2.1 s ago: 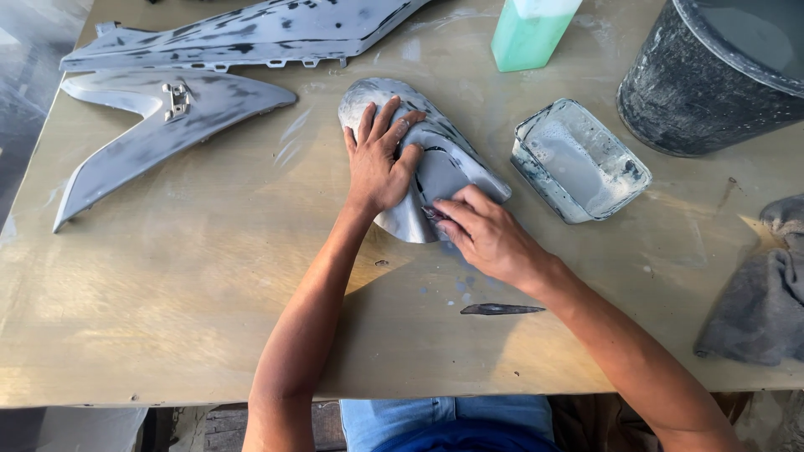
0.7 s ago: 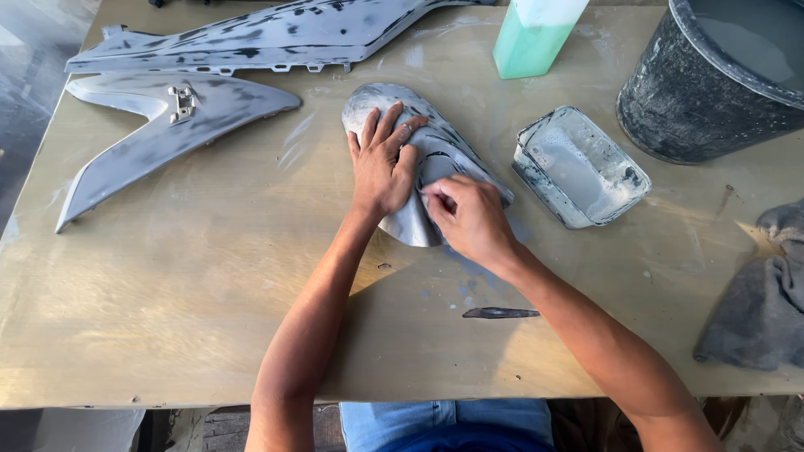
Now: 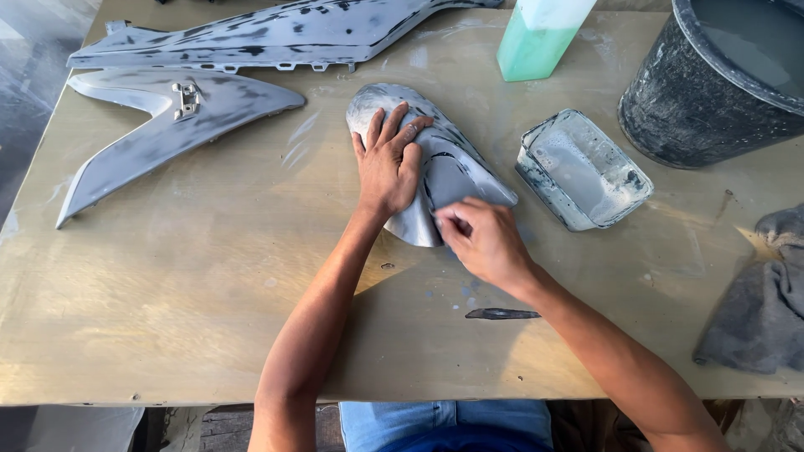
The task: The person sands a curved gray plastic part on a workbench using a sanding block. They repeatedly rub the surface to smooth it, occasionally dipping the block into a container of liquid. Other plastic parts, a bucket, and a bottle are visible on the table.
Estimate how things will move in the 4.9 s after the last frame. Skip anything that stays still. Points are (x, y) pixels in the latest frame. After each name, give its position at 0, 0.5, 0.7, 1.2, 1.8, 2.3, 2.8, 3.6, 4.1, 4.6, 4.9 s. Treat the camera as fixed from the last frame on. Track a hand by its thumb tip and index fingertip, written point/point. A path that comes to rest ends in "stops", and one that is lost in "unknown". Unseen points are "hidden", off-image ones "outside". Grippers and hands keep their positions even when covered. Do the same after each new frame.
small folded gray sandpaper piece: (440, 220) (456, 248) (446, 230) (440, 230) (452, 251) (450, 199) (454, 204) (463, 177) (467, 173) stops
left hand: (412, 151)/(433, 120) (411, 150)/(433, 120) (411, 150)/(432, 121) (412, 151)/(432, 119) (412, 151)/(432, 119) (412, 152)/(433, 120) (414, 154)/(433, 121) (460, 183)/(450, 173) (458, 183)/(466, 160) (472, 192)/(478, 166) (464, 186)/(470, 175)
right hand: (445, 221)/(438, 220) (462, 244)/(453, 239) (447, 231)/(444, 220) (446, 231)/(438, 228) (456, 248)/(449, 247) (460, 208)/(451, 207) (468, 205)/(452, 202) (477, 180)/(482, 157) (479, 183)/(473, 161) (484, 180)/(480, 163) (476, 189)/(476, 167)

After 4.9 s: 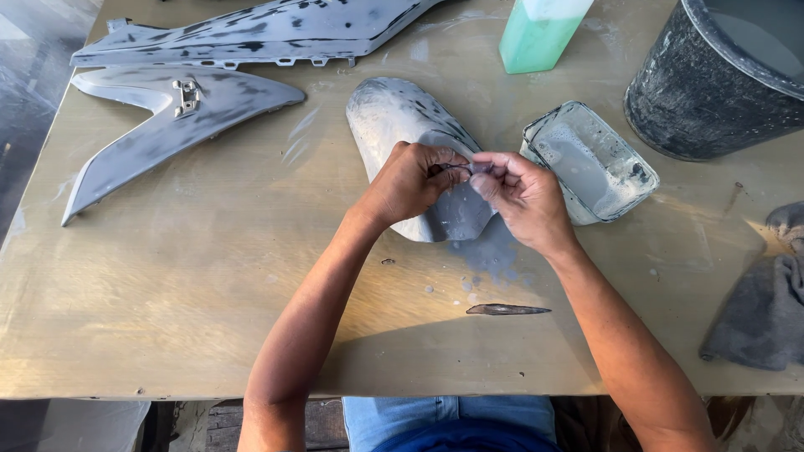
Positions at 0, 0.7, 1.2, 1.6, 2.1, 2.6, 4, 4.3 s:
small folded gray sandpaper piece: (474, 168) (471, 175) (451, 213) (442, 210) (439, 203) (434, 191) (438, 202) (445, 221)
left hand: (465, 178)/(471, 167) (460, 176)/(469, 172) (431, 140)/(426, 110) (423, 134)/(431, 108) (416, 132)/(431, 109) stops
right hand: (478, 182)/(478, 159) (472, 181)/(476, 158) (452, 214)/(453, 205) (448, 208)/(444, 204) (444, 200)/(441, 199) (438, 191)/(437, 185) (442, 201)/(440, 200) (449, 220)/(447, 217)

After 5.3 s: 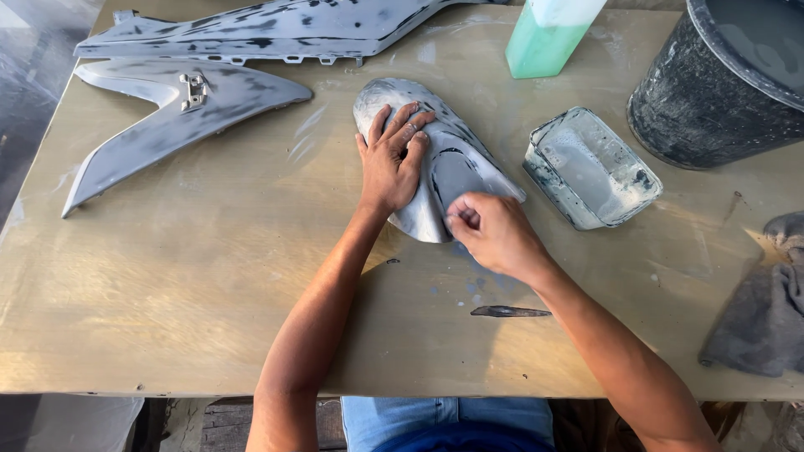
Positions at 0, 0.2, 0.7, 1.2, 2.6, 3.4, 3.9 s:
small folded gray sandpaper piece: (450, 221) (442, 199) (446, 213) (451, 229) (436, 190) (448, 227) (449, 227)
right hand: (455, 224)/(453, 221) (446, 202)/(445, 199) (450, 213)/(448, 211) (456, 230)/(454, 226) (441, 191)/(441, 188) (454, 224)/(446, 224) (452, 225)/(446, 221)

